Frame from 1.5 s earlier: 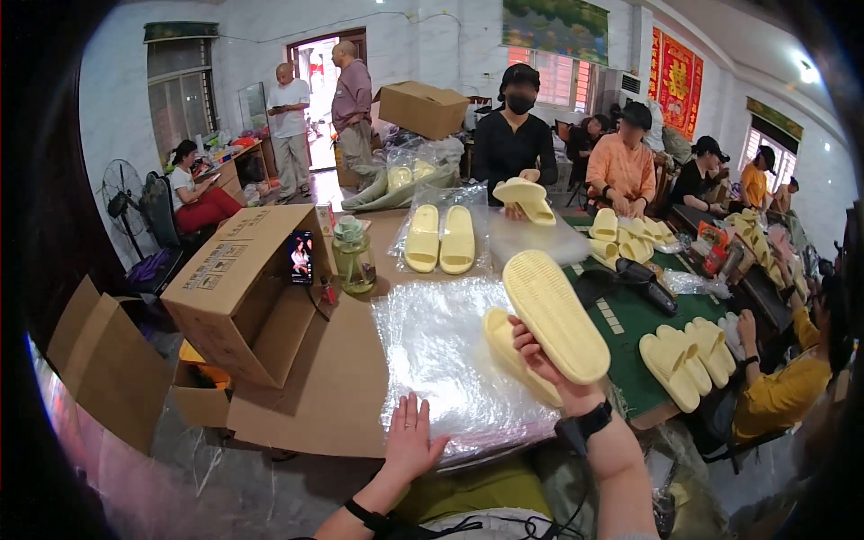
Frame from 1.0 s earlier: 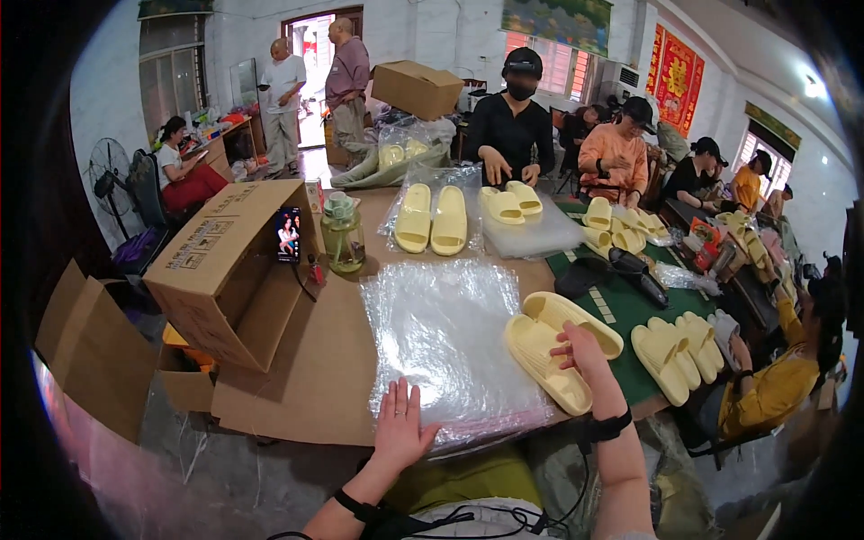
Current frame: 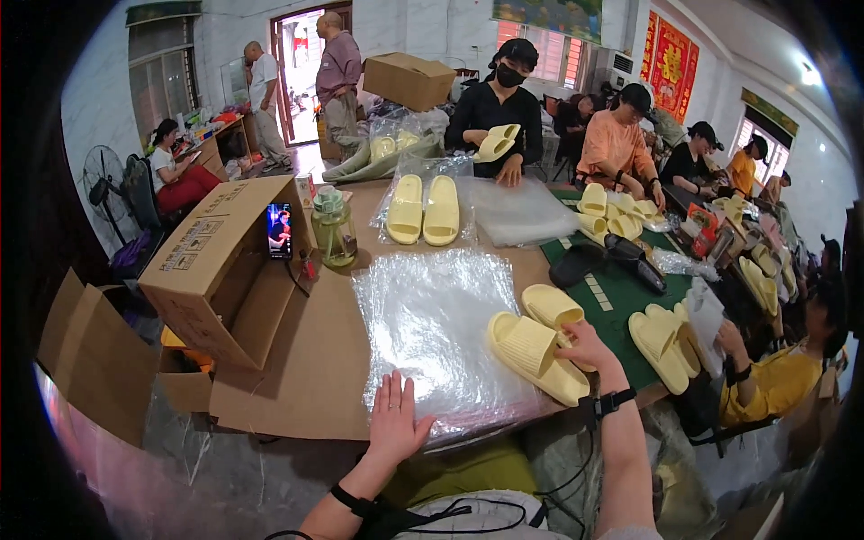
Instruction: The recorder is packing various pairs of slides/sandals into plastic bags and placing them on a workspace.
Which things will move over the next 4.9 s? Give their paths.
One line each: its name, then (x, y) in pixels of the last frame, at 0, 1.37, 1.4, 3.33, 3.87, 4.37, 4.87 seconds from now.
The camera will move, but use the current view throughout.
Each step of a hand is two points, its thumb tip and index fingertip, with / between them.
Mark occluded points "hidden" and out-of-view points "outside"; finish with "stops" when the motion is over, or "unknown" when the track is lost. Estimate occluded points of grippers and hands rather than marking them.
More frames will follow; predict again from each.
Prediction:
pale yellow slide sandal: (559, 319) (560, 353) (564, 352) (515, 377) (485, 321) (480, 341) (480, 341)
pale yellow slide sandal: (537, 358) (518, 371) (522, 371) (465, 406) (435, 329) (429, 343) (429, 343)
left hand: (433, 418)/(408, 382) (433, 415)/(407, 380) (433, 415)/(407, 378) (464, 404)/(472, 378) (444, 400)/(455, 374) (398, 415)/(385, 381) (388, 424)/(388, 398)
right hand: (559, 348)/(563, 327) (539, 361)/(548, 366) (542, 361)/(552, 366) (484, 400)/(494, 398) (450, 327)/(461, 317) (514, 417)/(510, 406) (545, 425)/(523, 410)

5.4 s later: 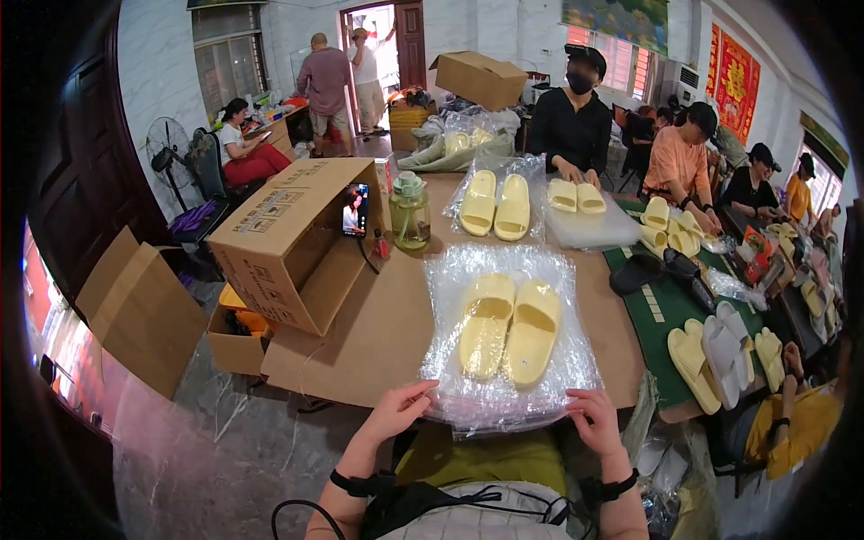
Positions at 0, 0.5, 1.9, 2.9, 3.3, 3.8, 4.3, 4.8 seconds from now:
pale yellow slide sandal: (532, 332) (532, 332) (532, 332) (532, 332) (532, 332) (532, 332) (534, 316) (565, 333)
pale yellow slide sandal: (486, 325) (486, 325) (486, 325) (486, 325) (486, 325) (486, 325) (487, 328) (522, 343)
clear plastic bag: (506, 337) (511, 342) (510, 335) (513, 334) (515, 333) (509, 335) (511, 331) (544, 346)
left hand: (426, 401)/(436, 383) (444, 421)/(446, 402) (482, 391)/(490, 362) unknown
right hand: (571, 412)/(568, 406) (583, 399)/(579, 394) (584, 367)/(589, 375) (578, 383)/(596, 357) (489, 408)/(498, 370) (568, 368)/(582, 347) (499, 319)/(516, 320) (541, 333)/(548, 335)

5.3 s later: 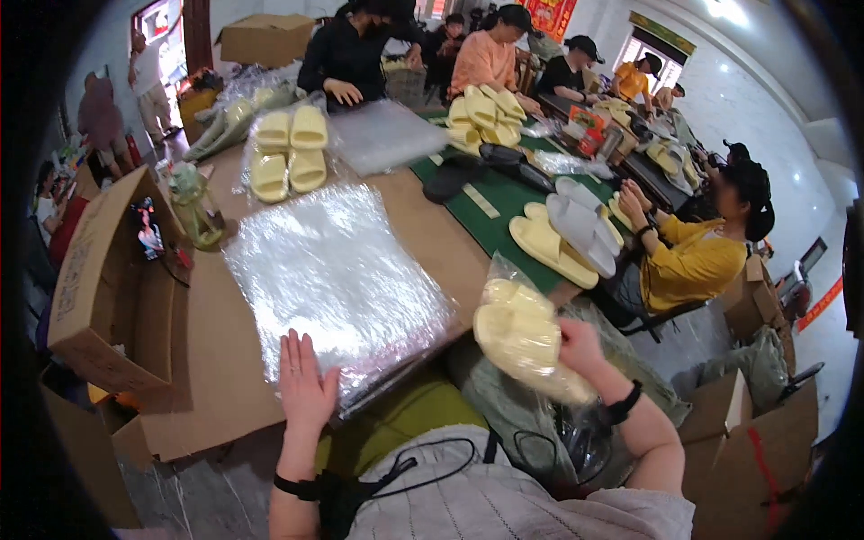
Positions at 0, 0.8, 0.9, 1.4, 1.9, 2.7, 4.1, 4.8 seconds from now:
pale yellow slide sandal: (540, 337) (558, 358) (556, 356) (552, 362) (552, 362) hidden hidden hidden
pale yellow slide sandal: (517, 351) (545, 381) (543, 380) (544, 384) (544, 384) hidden hidden hidden
clear plastic bag: (528, 337) (556, 368) (553, 366) (549, 371) (549, 371) hidden hidden hidden
light gray slide sandal: (581, 235) (581, 235) (581, 235) (580, 227) (536, 193) (370, 291) (418, 265) (406, 318)
light gray slide sandal: (591, 212) (591, 212) (591, 212) (591, 212) (533, 223) (423, 246) (453, 238) (442, 282)
right hand: (545, 338)/(549, 331) (528, 363)/(529, 356) (525, 361)/(527, 354) (581, 250)/(594, 241) (527, 206)/(533, 197) (407, 254)/(421, 235) (432, 249)/(443, 250) (423, 300)/(430, 297)

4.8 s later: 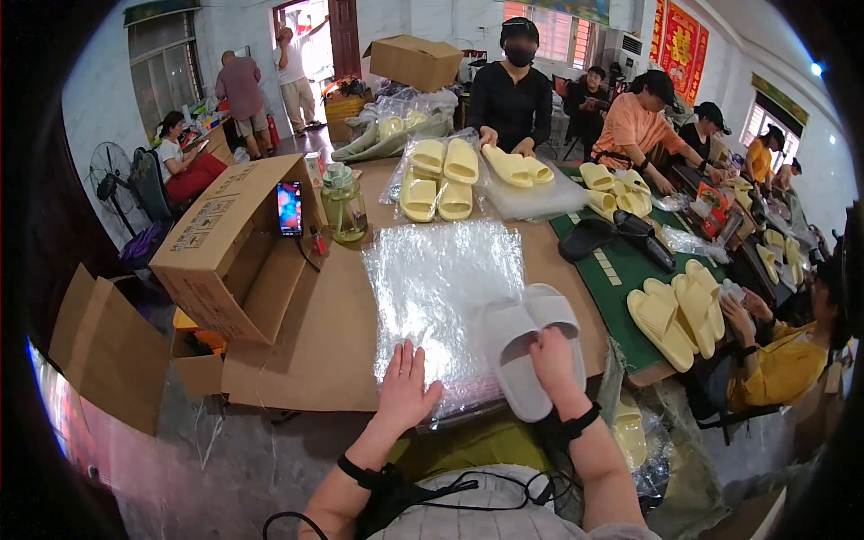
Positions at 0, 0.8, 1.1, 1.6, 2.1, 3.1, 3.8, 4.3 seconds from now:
light gray slide sandal: (514, 358) (596, 384) (578, 393) (537, 438) (504, 430) (424, 308) (439, 313) (439, 313)
light gray slide sandal: (556, 333) (621, 356) (608, 358) (570, 379) (542, 388) (473, 298) (488, 312) (488, 312)
left hand: (437, 384)/(418, 351) (435, 367)/(429, 358) (454, 406)/(446, 356) (450, 366)/(448, 359) (468, 378)/(473, 363) (429, 385)/(434, 357) (386, 386)/(388, 354) (409, 373)/(409, 373)
right hand: (534, 345)/(540, 345) (609, 379)/(615, 361) (594, 388)/(597, 370) (562, 423)/(563, 393) (526, 417)/(531, 403) (448, 318)/(471, 282) (572, 375)/(567, 379) (541, 356)/(541, 359)

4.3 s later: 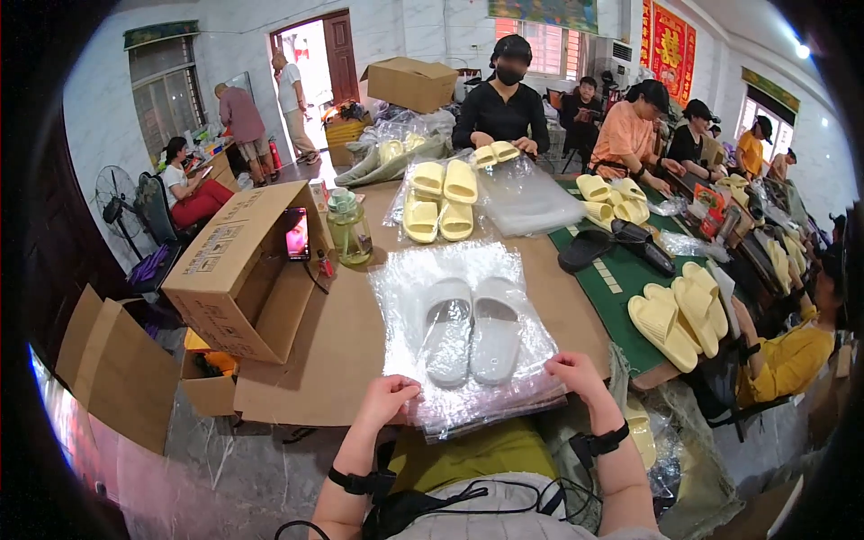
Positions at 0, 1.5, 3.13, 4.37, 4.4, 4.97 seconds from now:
light gray slide sandal: (495, 329) (495, 329) (495, 329) (495, 329) (495, 329) (487, 307)
left hand: (418, 388)/(417, 387) (414, 395)/(413, 392) (442, 384)/(425, 348) (445, 384)/(426, 348) stops
right hand: (545, 365)/(546, 368) (547, 361)/(547, 359) (455, 415)/(454, 375) (500, 364)/(507, 344) (497, 354)/(505, 337) (452, 307)/(467, 309)

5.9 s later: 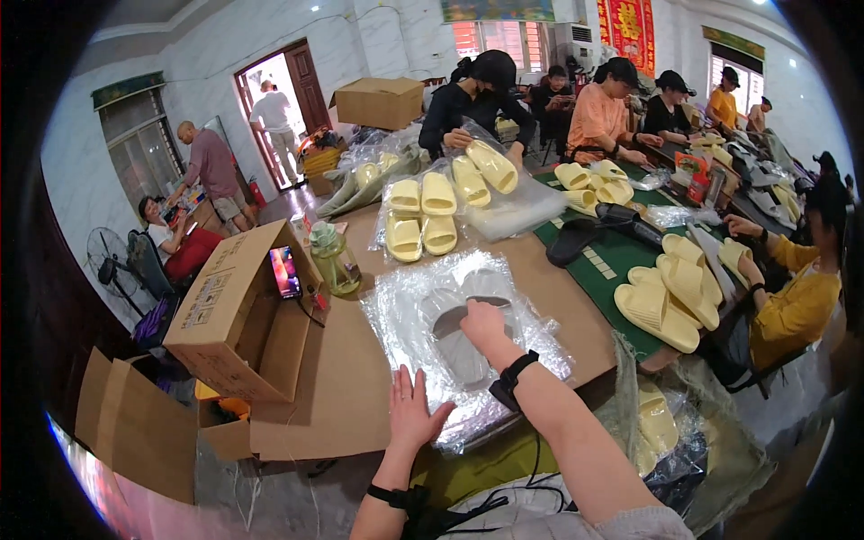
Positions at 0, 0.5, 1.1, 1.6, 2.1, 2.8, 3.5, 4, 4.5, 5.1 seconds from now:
light gray slide sandal: (456, 337) (538, 388) (665, 461) (692, 414) (701, 429) (707, 440) (707, 440) hidden hidden hidden
light gray slide sandal: (493, 313) (569, 353) (684, 439) (705, 409) (714, 422) (721, 430) (721, 430) hidden hidden hidden
clear plastic bag: (477, 333) (557, 373) (673, 452) (697, 413) (706, 428) (713, 436) (713, 436) hidden hidden hidden
pale yellow slide sandal: (656, 317) (656, 317) (656, 317) (656, 317) (656, 317) (591, 301) (576, 317) (574, 319) (544, 302) (478, 369)
pale yellow slide sandal: (666, 300) (666, 300) (666, 300) (666, 300) (666, 300) (666, 300) (666, 300) (605, 297) (570, 282) (511, 343)
right hand: (468, 316)/(472, 313) (561, 372)/(565, 368) (679, 445)/(685, 442) (712, 410)/(713, 411) (716, 433)/(718, 430) (573, 301)/(582, 300) (563, 324)/(574, 323) (587, 308)/(601, 298) (572, 299)/(577, 294) (493, 352)/(504, 353)

